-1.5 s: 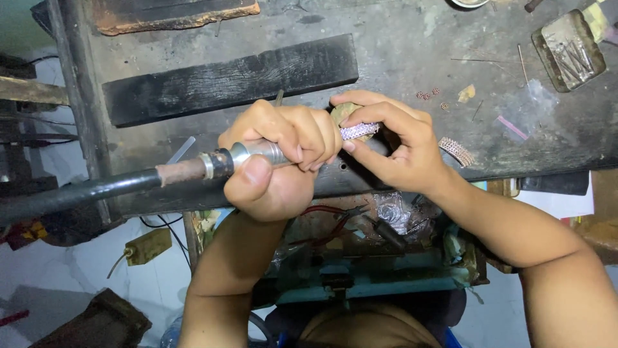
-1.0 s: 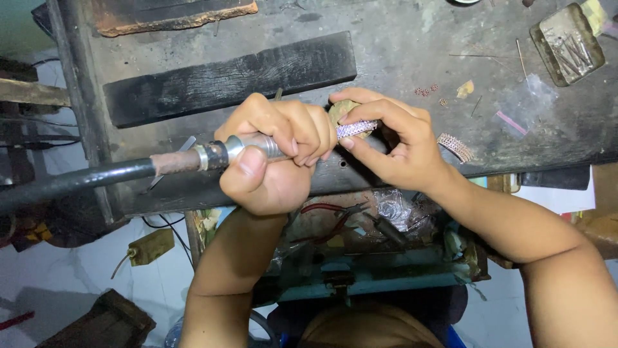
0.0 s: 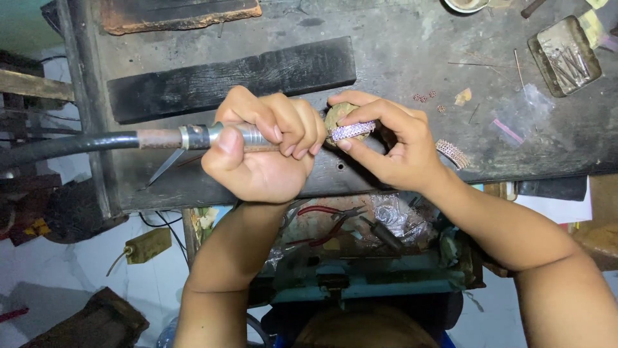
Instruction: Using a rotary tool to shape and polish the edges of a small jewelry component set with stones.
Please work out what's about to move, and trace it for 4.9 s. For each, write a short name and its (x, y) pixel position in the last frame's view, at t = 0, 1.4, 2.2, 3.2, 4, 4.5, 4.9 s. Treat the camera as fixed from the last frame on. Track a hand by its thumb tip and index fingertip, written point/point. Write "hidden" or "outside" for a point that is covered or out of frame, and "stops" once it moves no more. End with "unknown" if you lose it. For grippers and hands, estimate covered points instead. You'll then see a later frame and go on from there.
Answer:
silver rotary tool with black flexible shaft: (228, 136) (252, 153) (217, 167) (231, 146) (237, 146) (290, 170) (225, 138)
left hand: (238, 130)/(271, 138) (279, 156)/(299, 151) (234, 175)/(272, 160) (242, 147)/(277, 149) (251, 151)/(283, 148) (322, 185)/(327, 168) (237, 139)/(269, 141)

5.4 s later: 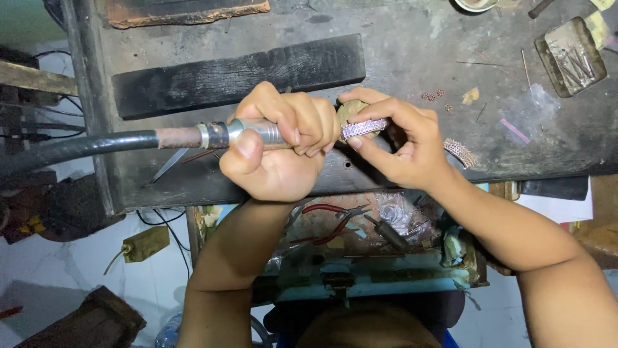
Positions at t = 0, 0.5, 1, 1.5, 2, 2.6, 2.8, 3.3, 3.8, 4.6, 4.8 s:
silver rotary tool with black flexible shaft: (245, 133) (246, 137) (248, 136) (240, 129) (270, 140) (244, 134) (237, 126) (256, 128) (272, 145) (252, 152) (259, 146)
left hand: (257, 134)/(290, 138) (260, 138)/(294, 142) (261, 136)/(294, 140) (256, 128)/(288, 134) (298, 155)/(316, 143) (264, 142)/(298, 140) (249, 130)/(286, 133) (268, 129)/(302, 135) (296, 159)/(318, 145) (267, 165)/(306, 156) (276, 158)/(310, 152)

